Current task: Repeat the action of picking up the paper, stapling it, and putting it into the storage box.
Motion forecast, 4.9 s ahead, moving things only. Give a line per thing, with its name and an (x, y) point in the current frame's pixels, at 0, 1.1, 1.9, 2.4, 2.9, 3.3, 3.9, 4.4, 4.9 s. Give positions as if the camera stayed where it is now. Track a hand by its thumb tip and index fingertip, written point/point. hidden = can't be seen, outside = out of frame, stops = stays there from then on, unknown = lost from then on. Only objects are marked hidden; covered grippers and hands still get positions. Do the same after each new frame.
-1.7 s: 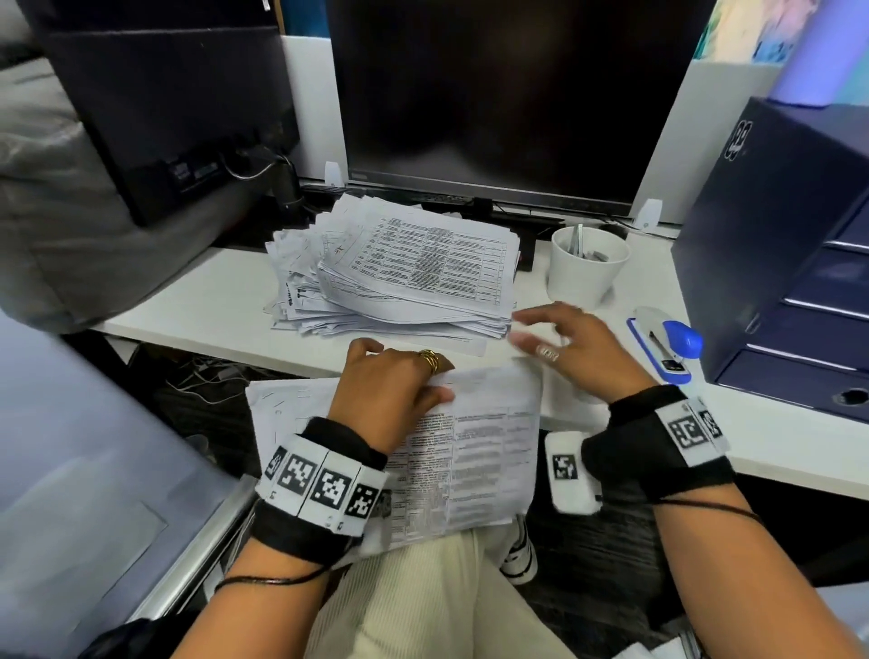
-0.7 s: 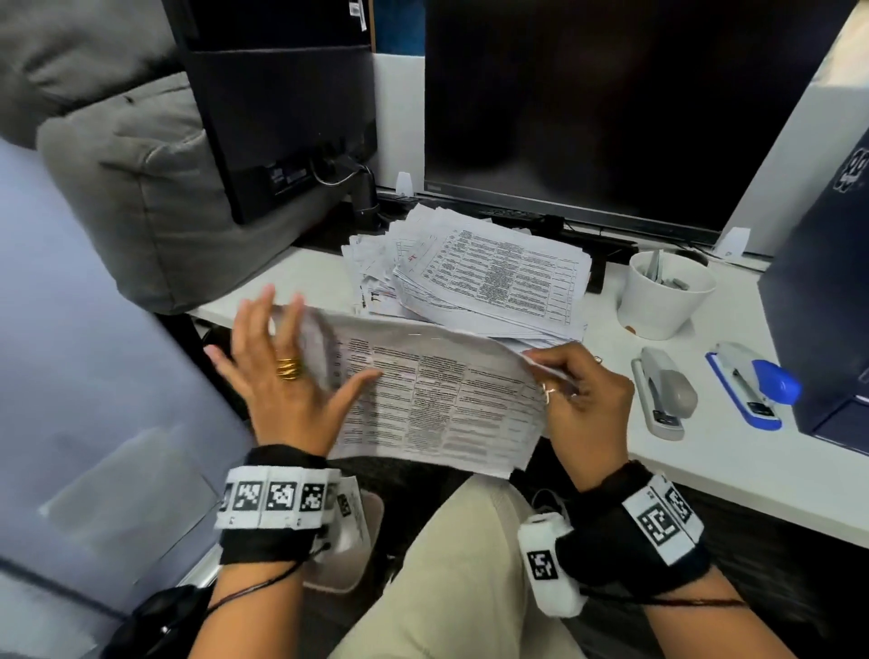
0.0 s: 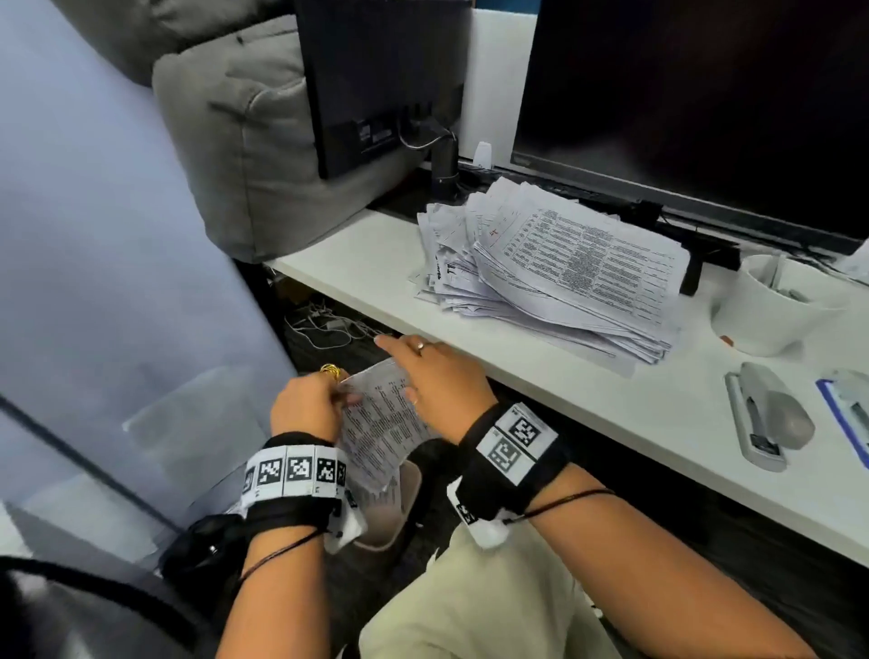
printed paper set: (380, 421) (369, 476) stops
printed paper set: (584, 258) (584, 258) (596, 278) (595, 319) (563, 341) (560, 388) (555, 454) (556, 466) (554, 474)
gray stapler: (769, 413) (769, 413) (769, 413) (769, 413) (769, 413) (769, 413) (746, 407) (711, 355) (683, 369)
left hand: (349, 396)/(347, 397) (335, 423)/(327, 391) (526, 303)/(495, 291) (503, 269)/(502, 269) (452, 297)/(445, 286) (610, 327)/(595, 299) (618, 370)/(595, 361) (642, 387)/(605, 384) (633, 422)/(596, 423)
right hand: (410, 385)/(381, 329) (364, 398)/(356, 368) (585, 338)/(595, 312) (583, 370)/(579, 353) (714, 340)/(731, 318) (675, 346)/(673, 338) (744, 369)/(750, 408) (725, 329)/(730, 318) (699, 329)/(684, 344)

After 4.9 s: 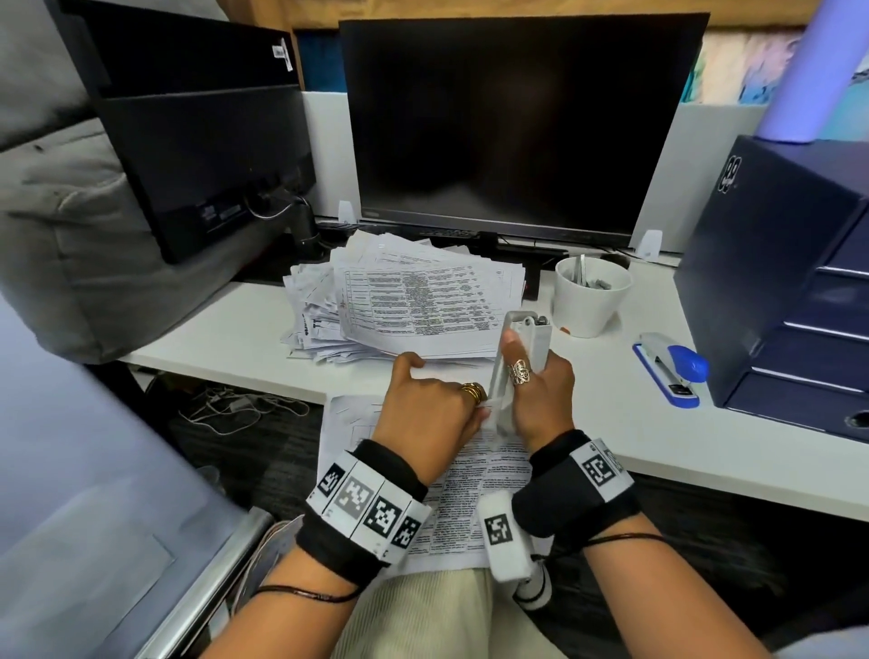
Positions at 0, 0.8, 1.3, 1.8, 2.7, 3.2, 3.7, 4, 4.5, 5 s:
printed paper set: (448, 489) (453, 494) (456, 489) (440, 491) (409, 431) (311, 440) (263, 515) (268, 509) (275, 543) hidden
gray stapler: (520, 364) (528, 364) (602, 361) (606, 383) stops
left hand: (482, 421)/(451, 430) (499, 409)/(468, 420) (491, 403)/(478, 395) (465, 406)/(454, 398) (405, 410)/(402, 409) (224, 436)/(200, 447) (204, 526)/(202, 514) (217, 534)/(218, 525) (247, 542)/(220, 516) (291, 355)/(292, 337)
right hand: (505, 330)/(498, 345) (517, 324)/(506, 342) (603, 346)/(613, 347) (487, 389)/(488, 358) (444, 412)/(437, 416) (389, 421)/(387, 415) (299, 462)/(291, 456) (297, 473)/(293, 473) (273, 504)/(267, 471) (356, 351)/(353, 343)

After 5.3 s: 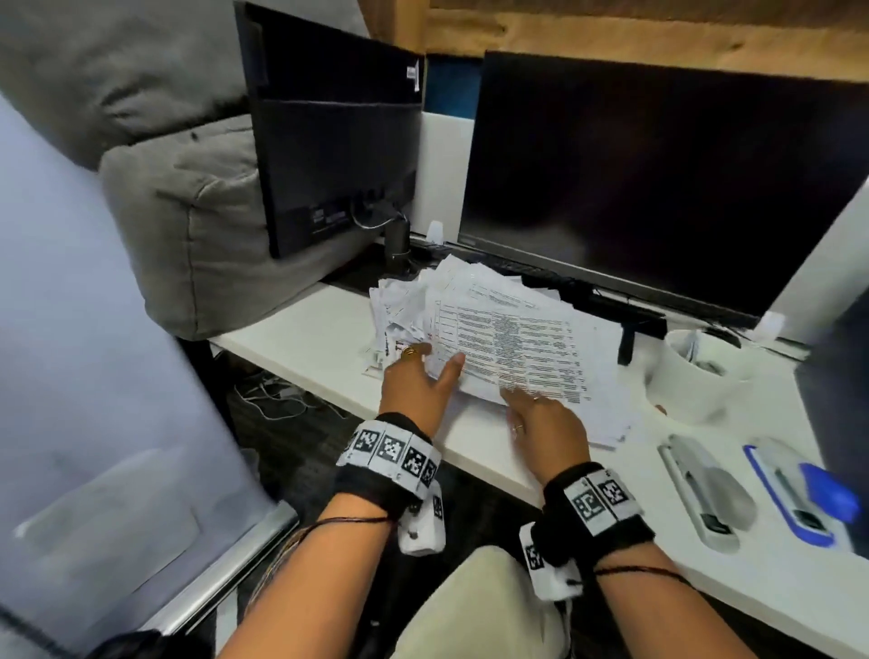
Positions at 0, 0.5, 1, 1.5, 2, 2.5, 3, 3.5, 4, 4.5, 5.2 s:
printed paper set: (513, 347) (491, 391) (493, 439) (505, 511) (521, 522) (539, 561) (535, 564) (539, 565) (545, 566) (548, 580) (561, 537)
gray stapler: (707, 489) (707, 489) (707, 489) (687, 470) (700, 404) (684, 424) (672, 441) (689, 446) (689, 443) (701, 495) (713, 507)
left hand: (460, 353)/(429, 346) (388, 396)/(391, 357) (460, 401)/(438, 328) (548, 425)/(531, 404) (582, 454)/(549, 431) (617, 495)/(580, 477) (616, 499)/(571, 483) (622, 501)/(582, 478) (632, 493)/(594, 478) (624, 523)/(623, 505) (566, 518)/(553, 522)
right hand: (518, 409)/(501, 381) (583, 394)/(625, 359) (589, 389)/(584, 380) (700, 413)/(724, 439) (700, 389)/(713, 398) (679, 428)/(687, 400) (680, 409)/(649, 403) (708, 409)/(663, 389) (697, 391)/(679, 390) (707, 448)/(703, 468) (624, 523)/(613, 532)

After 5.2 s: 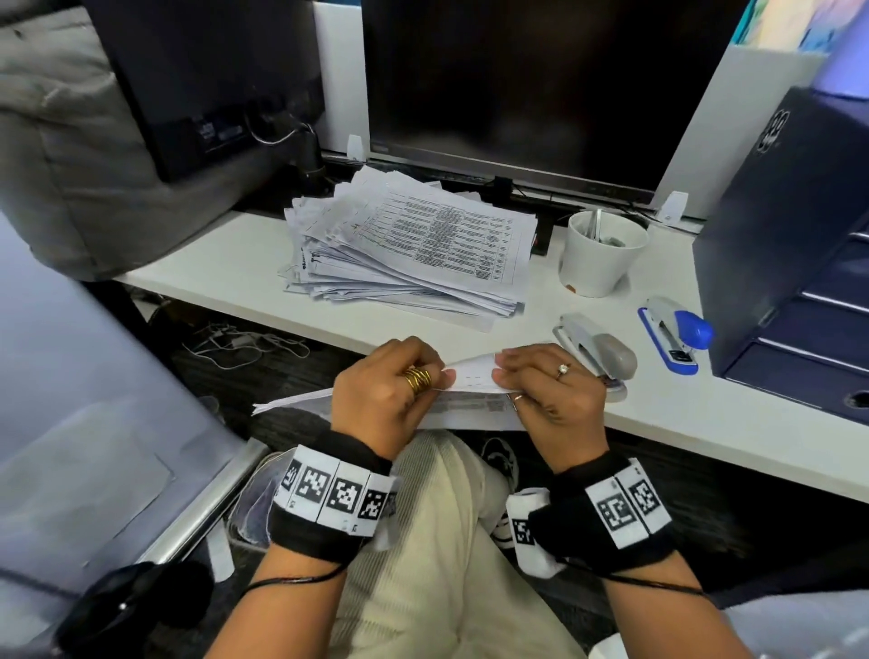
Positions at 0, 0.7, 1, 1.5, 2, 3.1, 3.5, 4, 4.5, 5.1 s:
printed paper set: (462, 391) (307, 367) (260, 410) (281, 443) (272, 468) hidden hidden hidden hidden hidden
printed paper set: (441, 238) (441, 238) (441, 238) (441, 238) (441, 238) (451, 239) (439, 259) (430, 296) (417, 397) (427, 402)
gray stapler: (596, 353) (596, 353) (596, 353) (596, 353) (596, 353) (596, 353) (596, 353) hidden hidden (592, 269)
left hand: (452, 367)/(440, 371) (248, 382)/(221, 365) (216, 409)/(181, 433) (245, 450)/(242, 449) (264, 494)/(241, 460) (380, 245)/(350, 235) (344, 250)/(336, 242) (326, 302)/(299, 270) (415, 329)/(399, 331) (436, 345)/(405, 367)
right hand: (509, 368)/(501, 377) (402, 332)/(405, 330) (294, 379)/(267, 321) (296, 419)/(284, 412) (293, 472)/(272, 438) (482, 291)/(465, 285) (464, 313)/(454, 307) (548, 269)/(558, 256) (545, 281)/(534, 288) (578, 253)/(597, 247)

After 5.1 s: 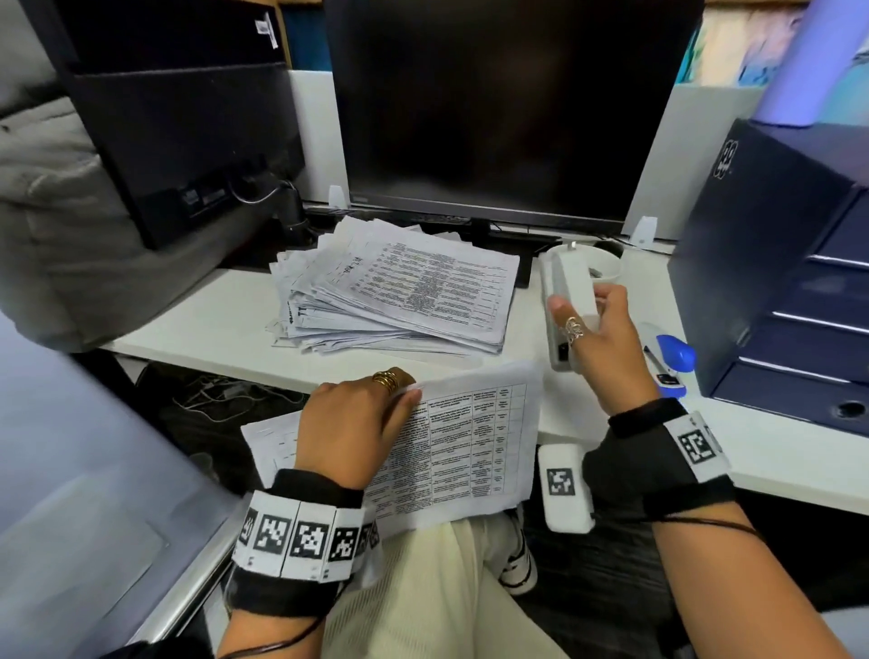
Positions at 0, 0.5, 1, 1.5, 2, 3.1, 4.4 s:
printed paper set: (421, 451) (425, 464) (431, 476) (434, 472) (439, 465) (429, 389) (265, 509)
gray stapler: (569, 310) (489, 337) (499, 348) (511, 350) (523, 335) (600, 385) (600, 385)
left hand: (424, 395)/(396, 421) (453, 392)/(413, 428) (461, 405)/(428, 429) (466, 436)/(440, 427) (480, 393)/(455, 408) (420, 373)/(415, 378) (222, 517)/(222, 506)
right hand: (554, 294)/(572, 285) (467, 341)/(476, 310) (485, 317)/(472, 332) (504, 310)/(479, 328) (515, 300)/(517, 298) (482, 386)/(470, 377) (275, 476)/(273, 466)

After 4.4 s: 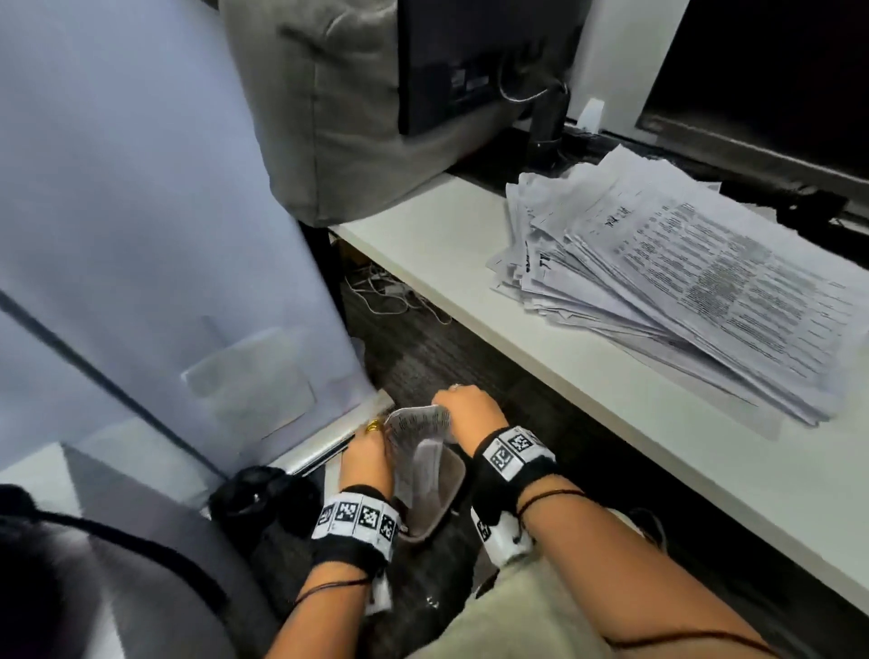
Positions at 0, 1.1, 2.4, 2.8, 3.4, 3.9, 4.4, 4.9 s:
printed paper set: (713, 283) (713, 283) (699, 369) (696, 424) (663, 520) (680, 544) (681, 564) (670, 561)
left hand: (381, 435)/(382, 423) (495, 304)/(487, 278) (559, 325)/(536, 307) (805, 362)/(810, 274) (804, 432)/(796, 415) (866, 491)/(789, 463) outside/(803, 481) (858, 509)/(787, 480)
right hand: (441, 423)/(440, 410) (553, 322)/(553, 303) outside outside outside outside outside outside

